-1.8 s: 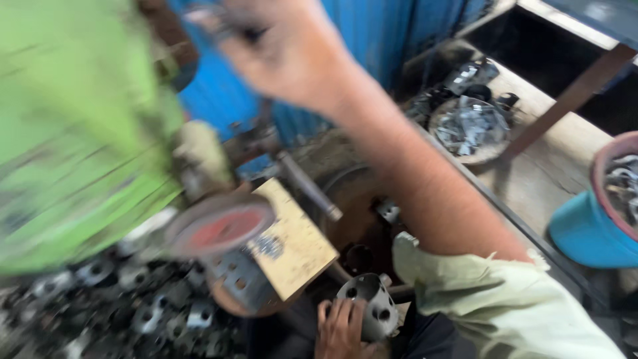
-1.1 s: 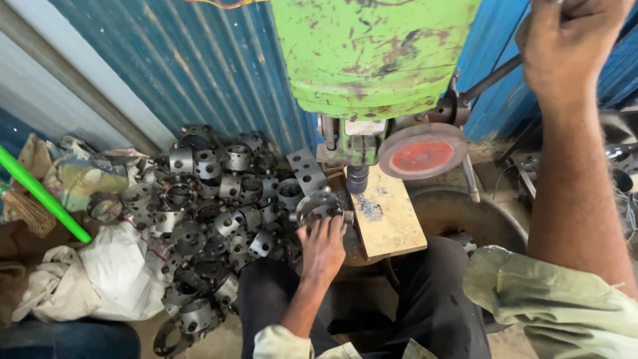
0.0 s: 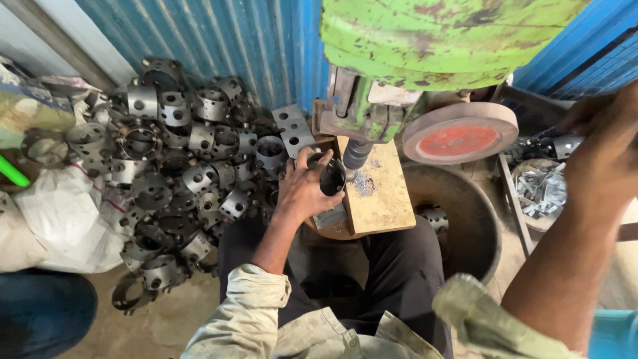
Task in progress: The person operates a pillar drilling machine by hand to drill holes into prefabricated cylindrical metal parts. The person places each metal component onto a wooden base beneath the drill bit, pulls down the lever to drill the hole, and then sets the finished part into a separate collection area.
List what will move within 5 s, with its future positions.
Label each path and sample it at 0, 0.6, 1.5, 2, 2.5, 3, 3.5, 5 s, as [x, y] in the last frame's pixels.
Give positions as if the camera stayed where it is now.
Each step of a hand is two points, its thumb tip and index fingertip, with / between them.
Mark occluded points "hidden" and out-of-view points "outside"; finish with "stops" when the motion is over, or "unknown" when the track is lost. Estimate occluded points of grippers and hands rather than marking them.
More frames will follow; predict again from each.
spoked drill feed lever with black grips: [501, 88] [498, 97] [499, 97] [492, 102] [494, 99] [494, 95] [492, 93] [491, 90]
right hand: [630, 80]/[576, 105] [509, 158]/[502, 130] [502, 121]/[480, 114] [471, 136]/[468, 124] [473, 141]/[477, 121] [470, 142]/[473, 122] [470, 139]/[486, 109] [468, 138]/[468, 127]

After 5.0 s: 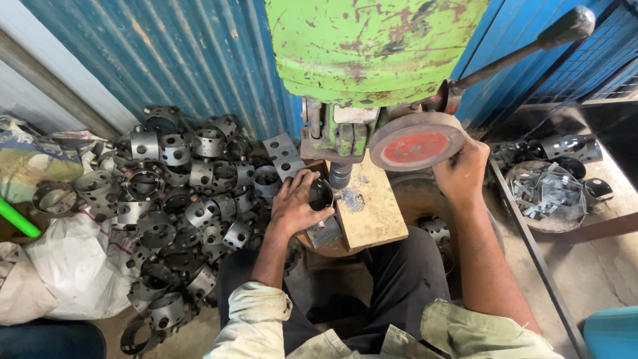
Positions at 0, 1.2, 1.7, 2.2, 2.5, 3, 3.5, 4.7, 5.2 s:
spoked drill feed lever with black grips: [450, 97] [449, 94] [451, 99] [452, 101] [459, 103] [468, 104] [458, 106] [448, 96] [444, 97]
right hand: [436, 141]/[435, 132] [467, 137]/[456, 132] [458, 137]/[451, 134] [435, 145]/[440, 143] [442, 149]/[447, 146] [450, 154]/[463, 142] [438, 150]/[445, 143] [432, 144]/[431, 135] [440, 144]/[438, 137]

